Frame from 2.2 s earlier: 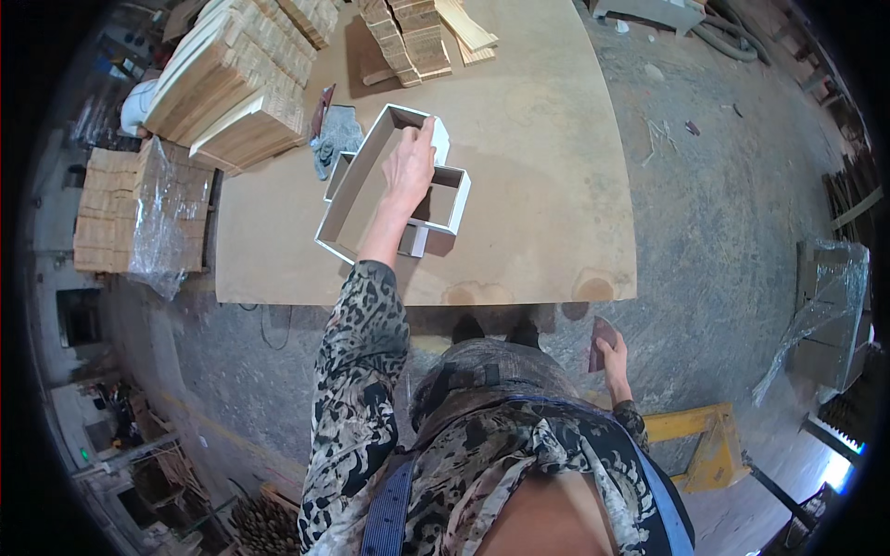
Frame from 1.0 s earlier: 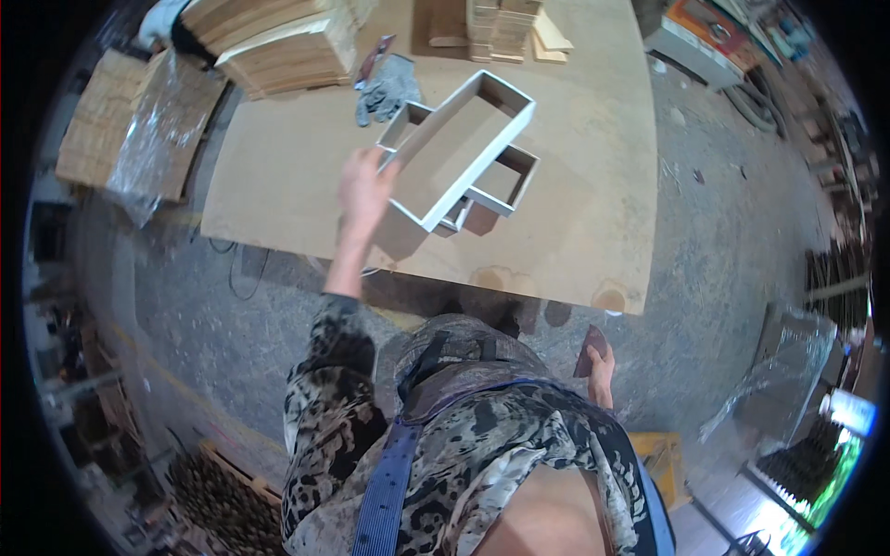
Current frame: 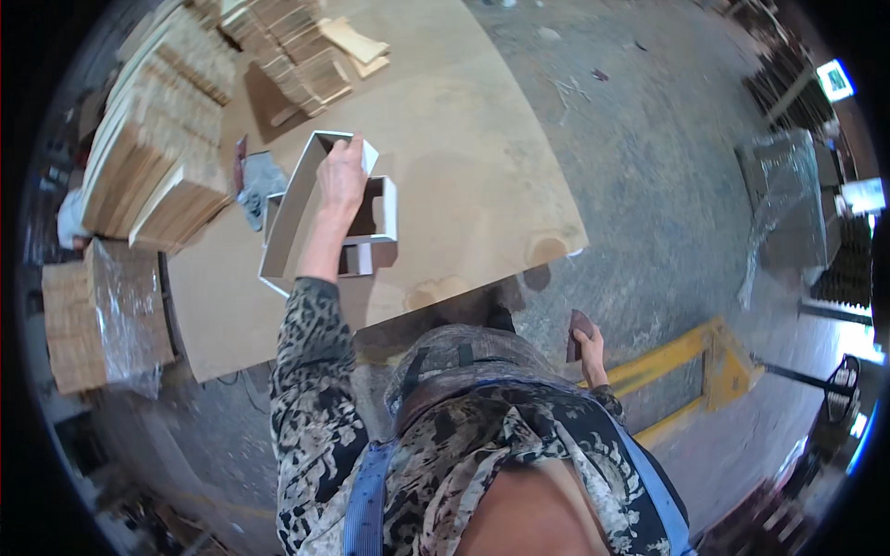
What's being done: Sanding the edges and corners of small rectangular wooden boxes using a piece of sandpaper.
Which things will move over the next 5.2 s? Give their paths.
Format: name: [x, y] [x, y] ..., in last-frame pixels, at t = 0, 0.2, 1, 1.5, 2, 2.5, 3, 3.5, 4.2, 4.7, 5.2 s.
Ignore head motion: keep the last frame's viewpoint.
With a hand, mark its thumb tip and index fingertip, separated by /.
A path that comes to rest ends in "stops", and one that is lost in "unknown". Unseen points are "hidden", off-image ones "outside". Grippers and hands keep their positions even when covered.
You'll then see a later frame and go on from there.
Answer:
white rectangular wooden box: [309, 211] [371, 174] [482, 194] stops
folded reddish-brown sandpaper: [578, 334] [580, 333] [579, 257] [555, 247] [524, 254] [525, 244] [525, 253] [525, 263] [527, 246] [539, 284] [517, 278]
left hand: [352, 161]/[358, 133] [443, 164]/[463, 138] [530, 247]/[533, 243] [497, 202]/[502, 181] [506, 185]/[513, 159] stops
right hand: [576, 332]/[579, 327] [577, 330]/[580, 324] [575, 263]/[588, 242] [547, 263]/[557, 230] [525, 275]/[521, 240] [531, 268]/[523, 231] [531, 278]/[522, 241] [529, 281]/[522, 250] [531, 266]/[522, 236] [541, 306]/[538, 271] [527, 299]/[525, 254]

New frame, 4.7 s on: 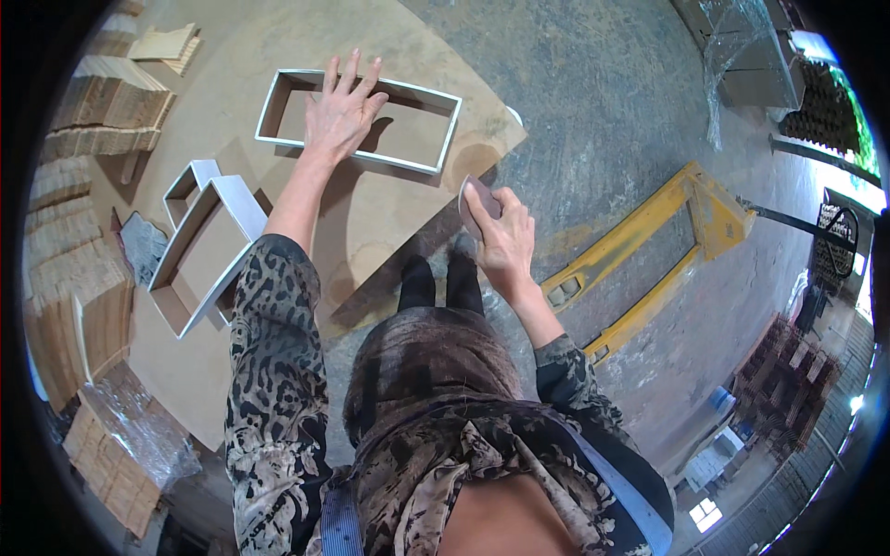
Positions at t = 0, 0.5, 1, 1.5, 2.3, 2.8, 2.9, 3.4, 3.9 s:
folded reddish-brown sandpaper: [476, 203] [445, 205] [459, 170] [450, 181] [448, 184] [448, 186] [445, 178] [521, 259] [533, 266]
right hand: [489, 229]/[467, 189] [469, 225]/[442, 172] [467, 190]/[459, 143] [468, 197]/[440, 157] [460, 188]/[432, 155] [462, 192]/[432, 159] [461, 187]/[433, 154] [526, 271]/[525, 234] [535, 284]/[537, 244]

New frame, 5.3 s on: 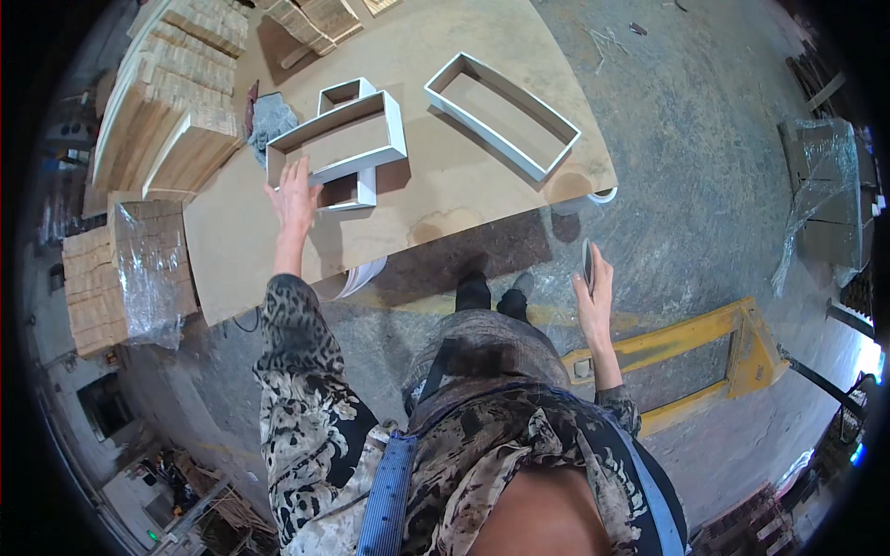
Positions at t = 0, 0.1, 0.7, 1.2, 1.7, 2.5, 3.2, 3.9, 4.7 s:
white rectangular wooden box: [335, 140] [332, 144] [444, 256] [478, 187] [479, 162] [476, 159] [478, 164] [446, 174] [445, 162]
folded reddish-brown sandpaper: [590, 263] [576, 260] [574, 215] [621, 170] [617, 289] [602, 288] [594, 292] [587, 271] [517, 216]
left hand: [309, 185]/[304, 157] [313, 183]/[312, 163] [419, 293]/[424, 288] [438, 208]/[443, 206] [483, 237]/[488, 221] [480, 229]/[483, 223] [440, 105]/[455, 91] [421, 183]/[416, 193] [460, 155]/[467, 131]
right hand: [576, 277]/[595, 246] [565, 274]/[582, 242] [579, 202]/[568, 197] [633, 155]/[617, 144] [629, 281]/[616, 270] [611, 278]/[601, 267] [601, 281]/[597, 271] [590, 263]/[596, 248] [515, 238]/[523, 195]

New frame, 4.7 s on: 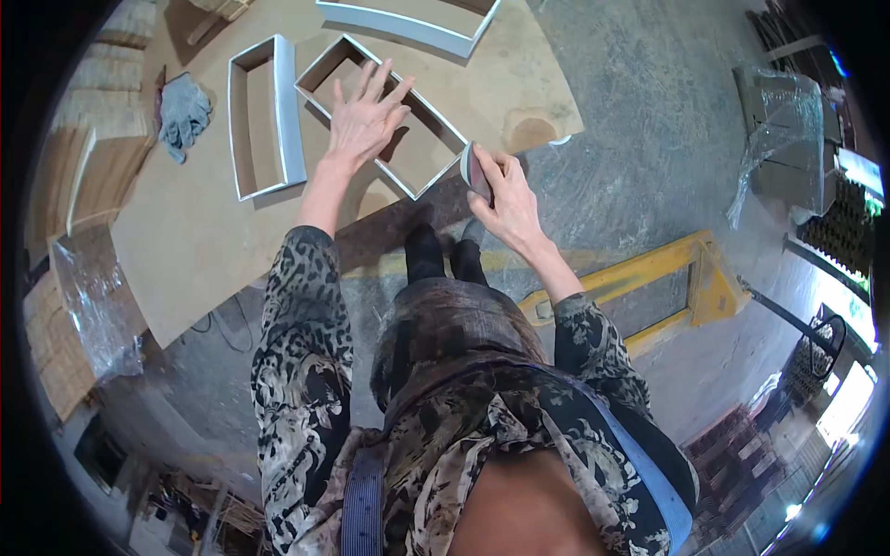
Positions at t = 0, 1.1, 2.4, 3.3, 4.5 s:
folded reddish-brown sandpaper: [476, 172] [466, 152] [469, 161] [475, 165] [479, 158]
right hand: [475, 198]/[481, 148] [477, 181]/[461, 134] [484, 177]/[459, 143] [479, 175]/[459, 149] [487, 166]/[457, 149]

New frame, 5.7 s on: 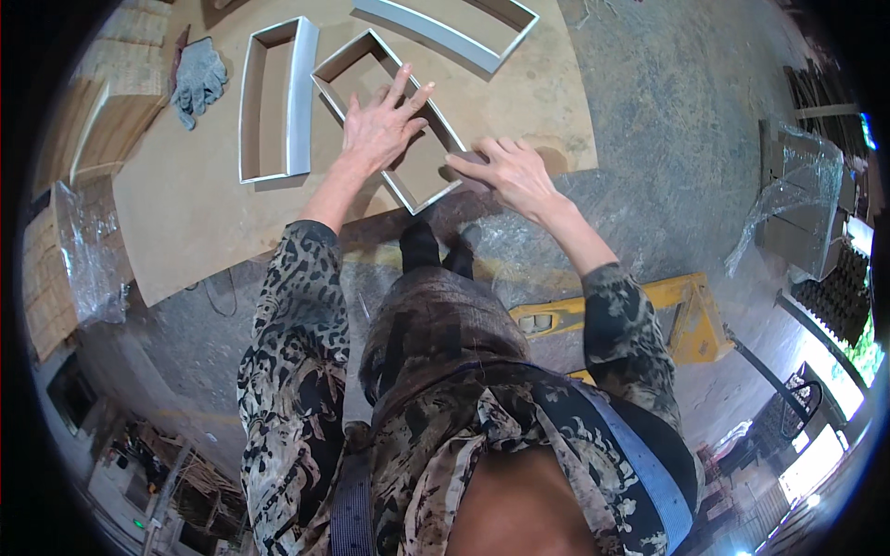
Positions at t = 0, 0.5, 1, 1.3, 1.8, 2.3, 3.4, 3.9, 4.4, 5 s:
folded reddish-brown sandpaper: [471, 170] [528, 197] [496, 153] [504, 163] [485, 175] [483, 173] [484, 175] [474, 177] [467, 170] [475, 171]
right hand: [487, 180]/[457, 162] [526, 209]/[506, 183] [475, 169]/[490, 141] [488, 183]/[499, 153] [498, 193]/[477, 166] [499, 189]/[467, 173] [490, 186]/[459, 175] [485, 188]/[459, 177] [485, 179]/[453, 173] [483, 180]/[450, 171]

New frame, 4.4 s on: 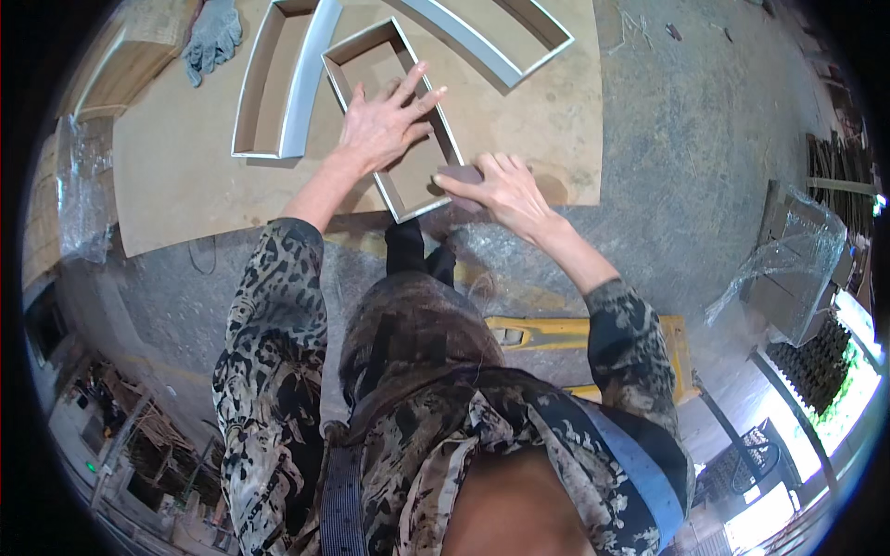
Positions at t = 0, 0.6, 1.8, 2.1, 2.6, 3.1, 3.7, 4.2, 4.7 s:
white rectangular wooden box: [394, 118] [394, 118] [393, 119] [396, 117] [397, 118] [400, 118] [401, 117] [414, 125] hidden
folded reddish-brown sandpaper: [460, 185] [468, 187] [468, 187] [473, 187] [525, 193] [497, 177] [517, 207] [496, 207] [520, 209]
left hand: [424, 127]/[442, 89] [424, 126]/[442, 90] [425, 126]/[442, 89] [427, 126]/[445, 90] [426, 124]/[444, 88] [427, 123]/[446, 88] [430, 123]/[448, 89] [448, 136]/[469, 103] unknown
right hand: [477, 197]/[445, 185] [475, 197]/[443, 182] [480, 201]/[446, 186] [477, 204]/[450, 186] [510, 212]/[541, 164] [477, 188]/[484, 168] [511, 204]/[520, 190] [494, 197]/[503, 206] [520, 201]/[527, 215]

